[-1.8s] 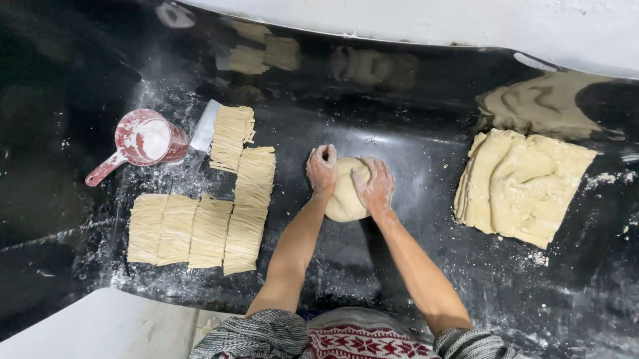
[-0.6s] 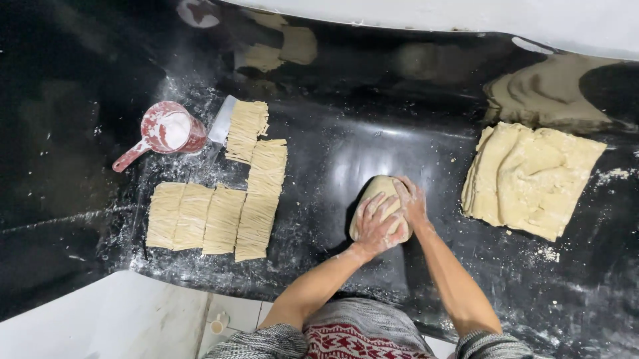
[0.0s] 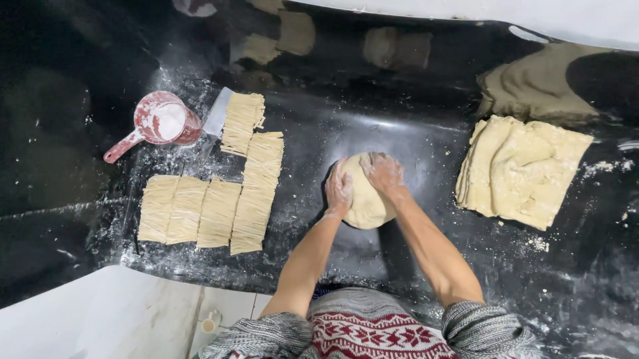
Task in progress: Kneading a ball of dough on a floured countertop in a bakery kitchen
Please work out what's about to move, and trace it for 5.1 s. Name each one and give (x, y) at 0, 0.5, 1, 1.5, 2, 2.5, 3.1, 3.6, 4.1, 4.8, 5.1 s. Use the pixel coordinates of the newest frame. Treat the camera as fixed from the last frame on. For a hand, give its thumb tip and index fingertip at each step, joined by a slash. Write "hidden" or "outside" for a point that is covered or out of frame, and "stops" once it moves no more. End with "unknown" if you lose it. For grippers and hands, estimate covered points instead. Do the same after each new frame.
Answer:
ball of dough: (365, 191) (373, 226) (361, 201) (352, 194) (361, 233) (354, 241) (352, 215) (354, 216) (366, 201) (365, 189) (363, 187)
left hand: (347, 175)/(346, 157) (367, 212)/(361, 194) (344, 186)/(340, 169) (336, 167)/(343, 158) (365, 199)/(358, 209) (341, 233)/(345, 217) (336, 190)/(334, 189) (335, 188)/(326, 194) (377, 180)/(370, 186) (355, 179)/(355, 183) (347, 171)/(348, 176)
right hand: (359, 156)/(371, 163) (392, 223)/(396, 200) (371, 169)/(375, 171) (366, 169)/(365, 162) (402, 240)/(390, 233) (368, 234)/(368, 216) (364, 177)/(362, 183) (379, 187)/(377, 185) (395, 183)/(400, 174) (369, 157)/(372, 148) (361, 152)/(362, 146)

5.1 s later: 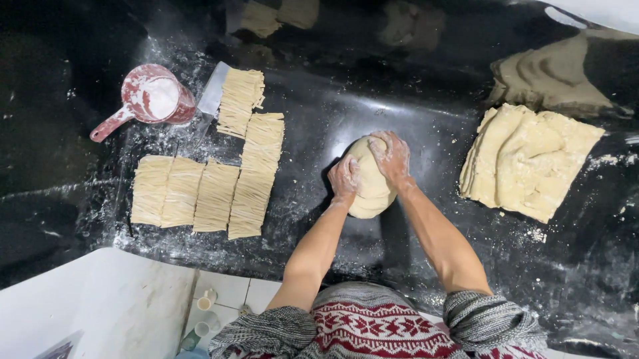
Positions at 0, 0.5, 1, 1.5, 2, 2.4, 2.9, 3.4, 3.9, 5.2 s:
ball of dough: (369, 177) (380, 200) (374, 185) (368, 167) (376, 190) (379, 193) (373, 172) (365, 150) (374, 167) (360, 149)
left hand: (353, 160)/(354, 165) (396, 212)/(365, 181) (380, 177)/(364, 151) (359, 143)/(345, 144) (384, 186)/(364, 158) (384, 183)/(373, 162) (351, 151)/(356, 143) (336, 131)/(338, 140) (353, 144)/(347, 140) (340, 130)/(333, 131)
right hand: (369, 140)/(370, 134) (402, 199)/(413, 187) (382, 169)/(395, 152) (371, 132)/(375, 133) (404, 187)/(412, 179) (376, 236)/(414, 196) (360, 185)/(387, 153) (351, 131)/(368, 107) (373, 168)/(399, 148) (352, 142)/(382, 109)

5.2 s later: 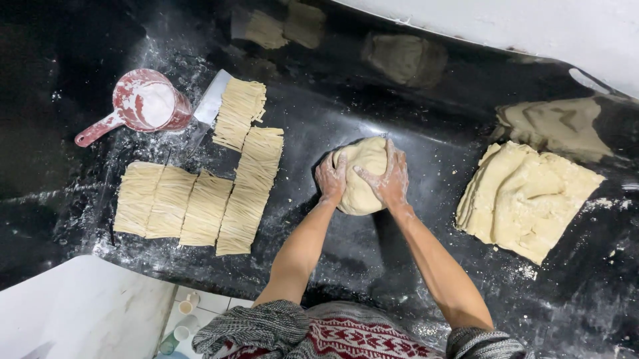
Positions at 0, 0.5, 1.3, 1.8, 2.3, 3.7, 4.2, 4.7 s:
ball of dough: (362, 177) (368, 185) (353, 228) (351, 201) (352, 194) (368, 232) (358, 215) (363, 248)
left hand: (343, 156)/(335, 154) (351, 165)/(351, 151) (338, 215)/(336, 199) (331, 178)/(331, 167) (333, 163)/(335, 156) (354, 214)/(353, 201) (344, 178)/(349, 175) (377, 259)/(362, 232)
right hand: (355, 171)/(388, 139) (367, 184)/(393, 160) (352, 239)/(373, 208) (355, 179)/(369, 165) (370, 161)/(378, 156) (385, 211)/(380, 196) (380, 188)/(380, 184) (384, 271)/(401, 256)

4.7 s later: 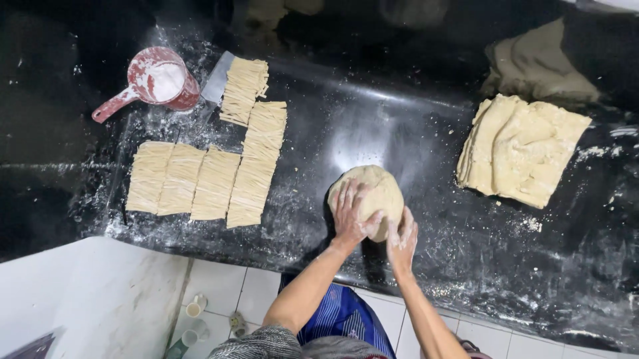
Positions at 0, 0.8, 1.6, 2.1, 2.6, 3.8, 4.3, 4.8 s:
ball of dough: (367, 202) (355, 166) (354, 139) (354, 134) (361, 146) (361, 145) (361, 161) (366, 191)
left hand: (382, 211)/(366, 186) (342, 136)/(346, 136) (374, 138)/(365, 122) (351, 115)/(348, 96) (357, 130)/(352, 118) (358, 105)/(359, 104) (357, 130)/(354, 129) (371, 176)/(367, 159)
right hand: (390, 222)/(405, 208) (371, 150)/(372, 139) (376, 97)/(374, 99) (357, 93)/(360, 102) (387, 133)/(387, 125) (372, 142)/(386, 121) (379, 177)/(395, 154) (388, 169)/(385, 163)

